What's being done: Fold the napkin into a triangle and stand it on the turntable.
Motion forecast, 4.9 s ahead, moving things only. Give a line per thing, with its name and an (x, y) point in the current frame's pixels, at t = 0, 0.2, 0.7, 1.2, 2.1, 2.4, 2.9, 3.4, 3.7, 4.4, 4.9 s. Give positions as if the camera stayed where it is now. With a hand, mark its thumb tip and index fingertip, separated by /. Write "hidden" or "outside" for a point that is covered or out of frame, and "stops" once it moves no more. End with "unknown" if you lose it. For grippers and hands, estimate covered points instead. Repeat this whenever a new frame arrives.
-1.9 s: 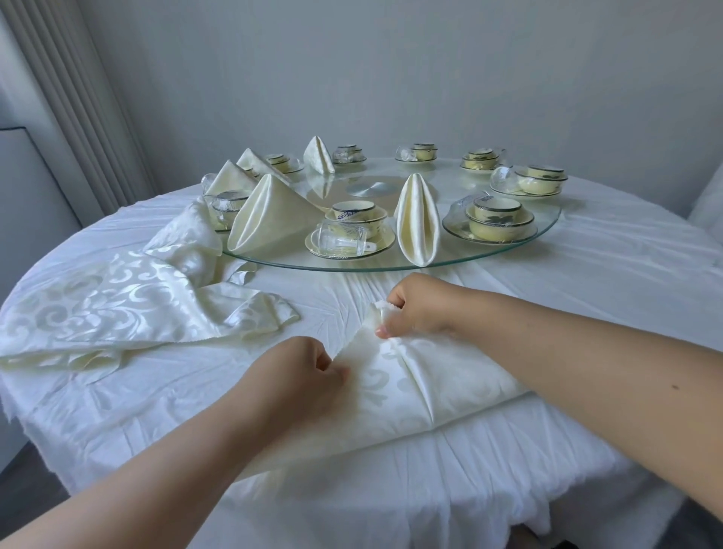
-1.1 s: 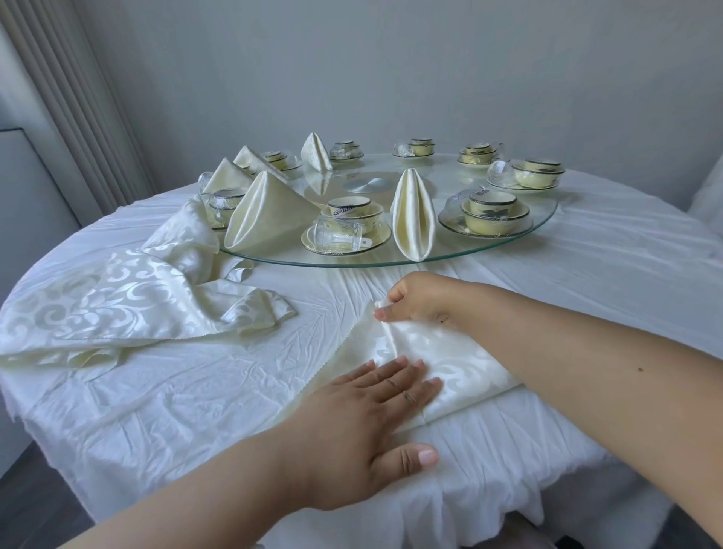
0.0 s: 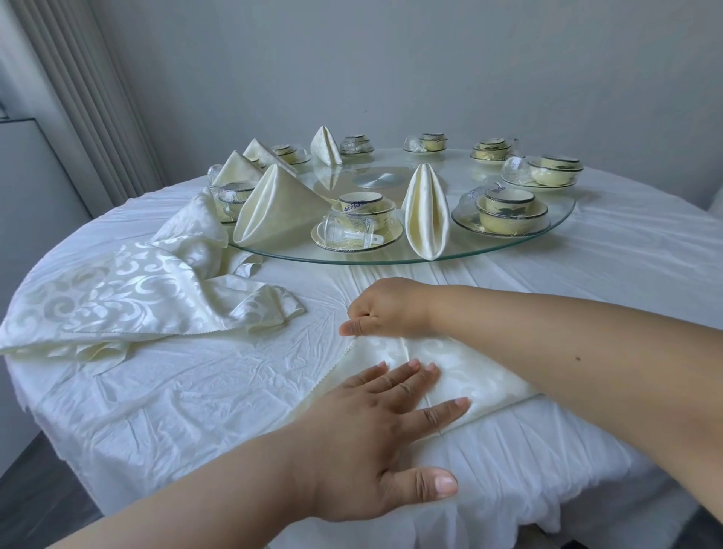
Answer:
cream patterned cloth napkin: (424, 374) (439, 370) (488, 386) (488, 402) (492, 397) (490, 381) (441, 328) (424, 323) (422, 328) (424, 328) (419, 334)
left hand: (453, 485)/(477, 393) (450, 484)/(465, 385) (477, 476)/(461, 368) (474, 481)/(460, 367) (480, 425)/(483, 389) (479, 403)/(479, 393) (398, 335)/(421, 334) (386, 292)/(391, 302) (370, 310)/(378, 310) (390, 280)/(388, 281) (437, 350)/(404, 301)
right hand: (337, 327)/(378, 324) (355, 308)/(393, 319) (465, 291)/(489, 309) (370, 319)/(341, 318) (494, 348)/(448, 336) (497, 331)/(450, 340) (479, 318)/(454, 290) (458, 319)/(442, 297) (461, 307)/(452, 285) (452, 308)/(462, 312) (453, 309)/(466, 313)

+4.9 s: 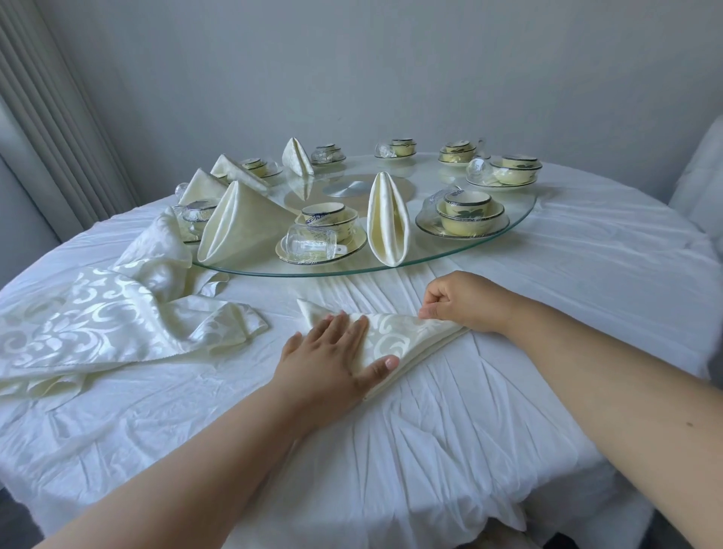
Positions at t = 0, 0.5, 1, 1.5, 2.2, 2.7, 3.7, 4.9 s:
cream patterned cloth napkin: (382, 342) (381, 343) (387, 342) (377, 343) (361, 339) (369, 342) (377, 300) (450, 246)
left hand: (393, 358)/(366, 310) (400, 364)/(366, 311) (396, 366)/(366, 313) (396, 368)/(369, 309) (359, 358)/(323, 299) (313, 357)/(360, 343) (352, 300)/(338, 309) (310, 285)/(321, 259)
right hand: (415, 313)/(429, 317) (390, 337)/(366, 322) (420, 340)/(412, 303) (382, 337)/(364, 314) (391, 349)/(361, 314) (390, 349)/(357, 318) (373, 315)/(393, 297) (456, 230)/(491, 249)

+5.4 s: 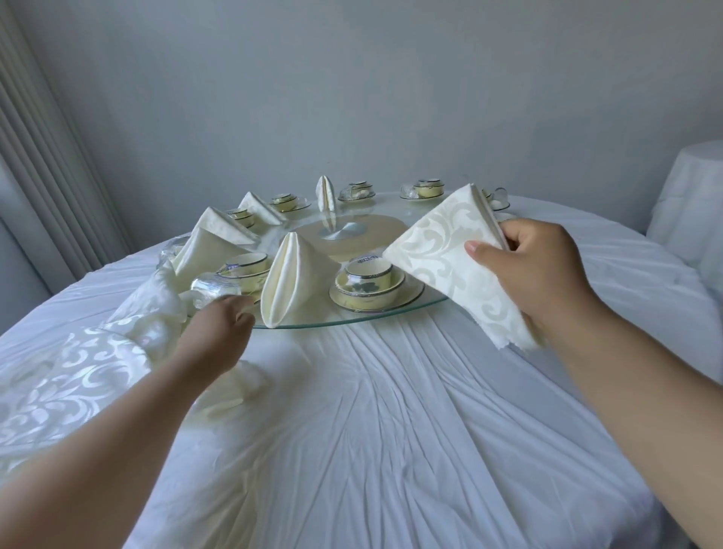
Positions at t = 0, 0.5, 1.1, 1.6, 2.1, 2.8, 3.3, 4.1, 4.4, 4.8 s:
cream patterned cloth napkin: (461, 258) (440, 238) (377, 252) (374, 257) (377, 262) (386, 256) (378, 257) (383, 260) stops
left hand: (239, 316)/(252, 300) (421, 297)/(414, 324) (379, 294)/(386, 312) (371, 291)/(379, 313) (376, 269)/(388, 281) (388, 251)/(396, 291) (382, 254)/(382, 267) (380, 257)/(389, 291) (351, 264)/(351, 309) (210, 364)/(196, 362)
right hand: (468, 241)/(488, 256) (446, 224)/(462, 239) (384, 245)/(386, 249) (379, 251)/(390, 252) (387, 244)/(395, 235) (410, 247)/(396, 271) (409, 253)/(386, 268) (410, 233)/(395, 263) (396, 237)/(384, 273) (294, 308)/(292, 364)

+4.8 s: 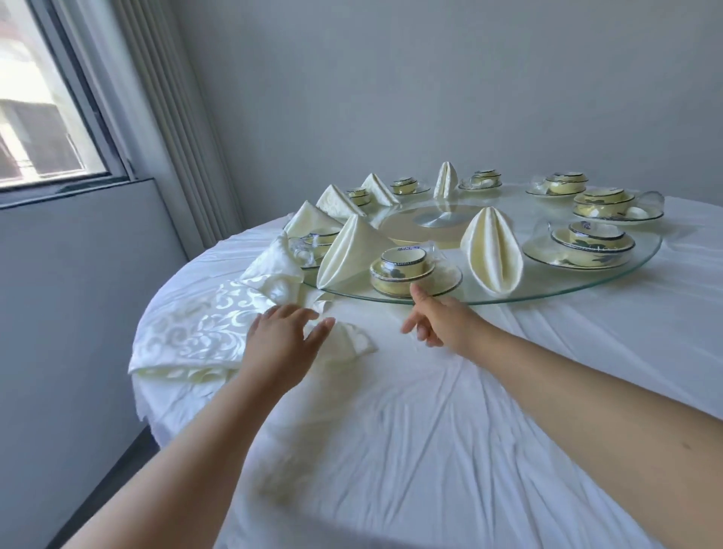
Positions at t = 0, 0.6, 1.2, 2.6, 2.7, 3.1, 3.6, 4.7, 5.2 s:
cream patterned cloth napkin: (226, 331) (233, 335) (403, 375) (470, 429) (469, 431) (459, 412) (520, 397) (492, 383) (463, 357)
left hand: (335, 319)/(319, 318) (324, 318)/(316, 333) (353, 293)/(361, 312) (382, 298)/(364, 324) (386, 299)/(371, 321) (393, 276)/(405, 282) (448, 248)/(429, 233) (432, 384)/(398, 426) (402, 344)/(383, 340)
right hand: (410, 280)/(401, 332) (387, 303)/(383, 322) (513, 259)/(529, 319) (503, 304)/(520, 331) (495, 297)/(519, 315) (503, 304)/(490, 318) (589, 267)/(617, 245) (528, 247)/(541, 271) (603, 306)/(627, 319)

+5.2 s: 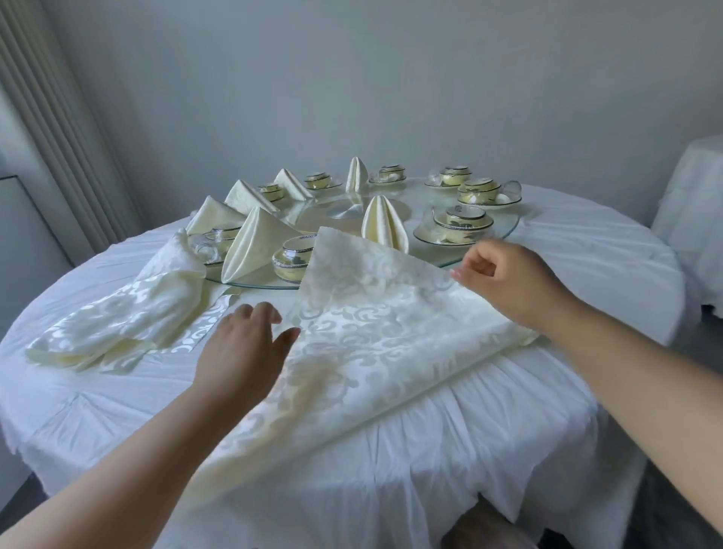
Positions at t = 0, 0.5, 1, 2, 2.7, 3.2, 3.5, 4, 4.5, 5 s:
cream patterned cloth napkin: (367, 334) (361, 338) (361, 338) (364, 333) (377, 330) (377, 357) (400, 387) (384, 382) (377, 375) (381, 372)
left hand: (294, 323)/(278, 322) (410, 392)/(409, 400) (534, 309)/(535, 316) (489, 289)/(506, 287) (477, 311)/(474, 327) (377, 434)/(366, 439) (351, 378)/(334, 365) (312, 327)/(296, 337) (312, 318)/(297, 317) (311, 310)/(303, 316)
right hand: (450, 270)/(467, 279) (510, 333)/(524, 336) (555, 347)/(561, 349) (552, 281)/(574, 275) (487, 316)/(500, 320) (454, 412)/(463, 407) (426, 331)/(440, 337) (390, 284)/(407, 281) (390, 273)/(409, 260) (404, 285)/(420, 285)

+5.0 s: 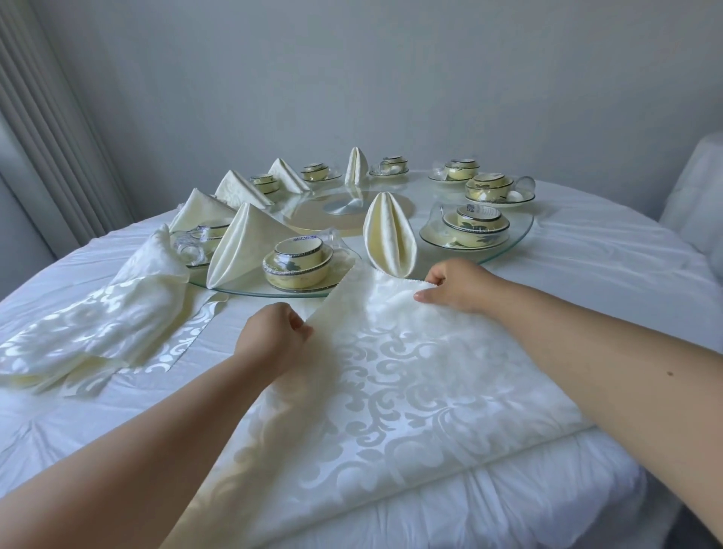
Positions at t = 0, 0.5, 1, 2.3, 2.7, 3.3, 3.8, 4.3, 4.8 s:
cream patterned cloth napkin: (384, 396) (402, 370) (374, 367) (357, 385) (351, 387) (381, 461) (396, 418) (414, 416) (415, 417)
left hand: (305, 323)/(297, 330) (323, 297)/(309, 295) (414, 507)/(391, 396) (175, 487)/(213, 451) (138, 444)/(145, 440) (231, 410)/(231, 374) (316, 331)/(297, 339) (309, 332)/(291, 341) (308, 330)/(284, 325)
right hand: (411, 296)/(429, 296) (433, 269)/(451, 273) (361, 391)/(356, 368) (234, 453)/(248, 461) (222, 475)/(252, 480) (301, 516)/(298, 472) (363, 426)/(353, 403) (358, 420)/(343, 397) (310, 532)/(298, 414)

